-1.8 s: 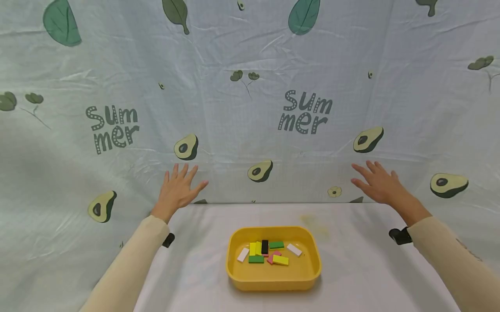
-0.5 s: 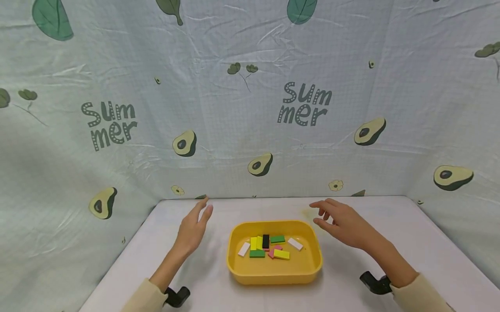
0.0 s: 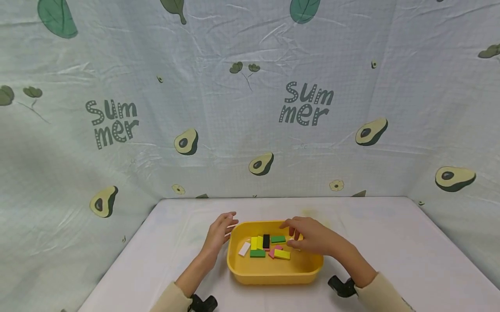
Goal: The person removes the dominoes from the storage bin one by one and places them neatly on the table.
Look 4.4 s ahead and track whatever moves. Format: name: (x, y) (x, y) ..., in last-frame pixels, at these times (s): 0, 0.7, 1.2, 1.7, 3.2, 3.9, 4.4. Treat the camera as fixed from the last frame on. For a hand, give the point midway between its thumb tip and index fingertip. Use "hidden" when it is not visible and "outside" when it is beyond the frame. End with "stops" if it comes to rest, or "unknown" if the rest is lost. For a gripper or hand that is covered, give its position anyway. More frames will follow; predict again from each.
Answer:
yellow domino: (282, 254) (282, 254) (281, 255) (280, 256) (314, 218) (330, 217) (328, 222)
left hand: (231, 214) (240, 222) stops
right hand: (280, 237) (278, 254) (278, 255) (276, 258) (309, 220) (325, 219) (323, 225)

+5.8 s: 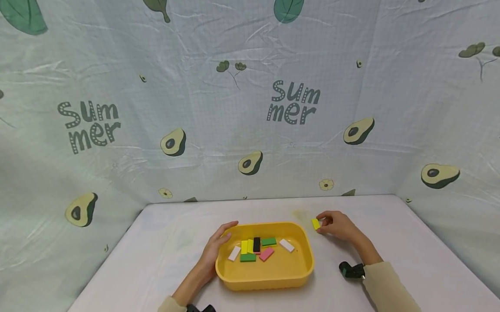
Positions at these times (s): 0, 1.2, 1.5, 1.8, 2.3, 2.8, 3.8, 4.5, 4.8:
right hand: (313, 226) (312, 226) (313, 225) (313, 225) (313, 223) (302, 207) (265, 240) (269, 248) (269, 249)

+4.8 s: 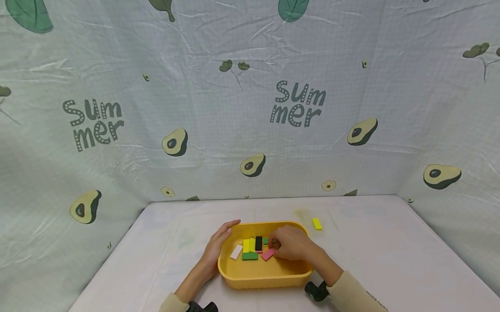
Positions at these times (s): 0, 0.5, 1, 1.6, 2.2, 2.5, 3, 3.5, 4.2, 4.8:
pink domino: (268, 254) (268, 255) (268, 254) (271, 242) (284, 221) (292, 212) (309, 205) (324, 208) (330, 222) (331, 223)
right hand: (267, 253) (270, 255) (271, 252) (274, 242) (287, 224) (295, 217) (311, 211) (325, 214) (332, 228) (330, 225)

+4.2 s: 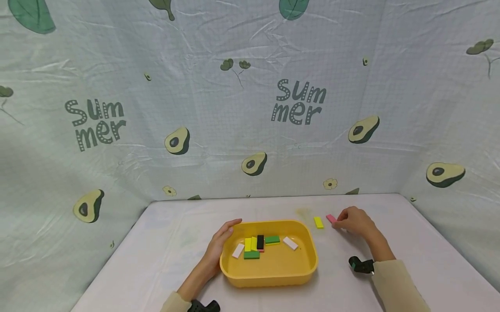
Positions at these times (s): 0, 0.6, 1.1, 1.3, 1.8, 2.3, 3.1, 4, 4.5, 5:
right hand: (333, 225) (331, 222) (331, 220) (330, 219) (330, 217) (332, 214) (307, 205) (261, 233) (253, 246) (257, 254)

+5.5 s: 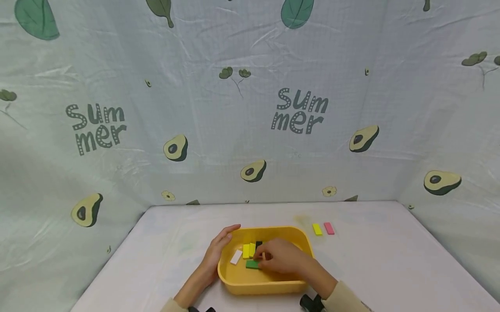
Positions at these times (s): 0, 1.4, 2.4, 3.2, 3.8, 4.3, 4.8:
green domino: (253, 264) (256, 269) (257, 272) (264, 255) (286, 234) (307, 222) (322, 217)
right hand: (252, 263) (252, 273) (252, 275) (259, 259) (282, 238) (304, 225) (318, 220)

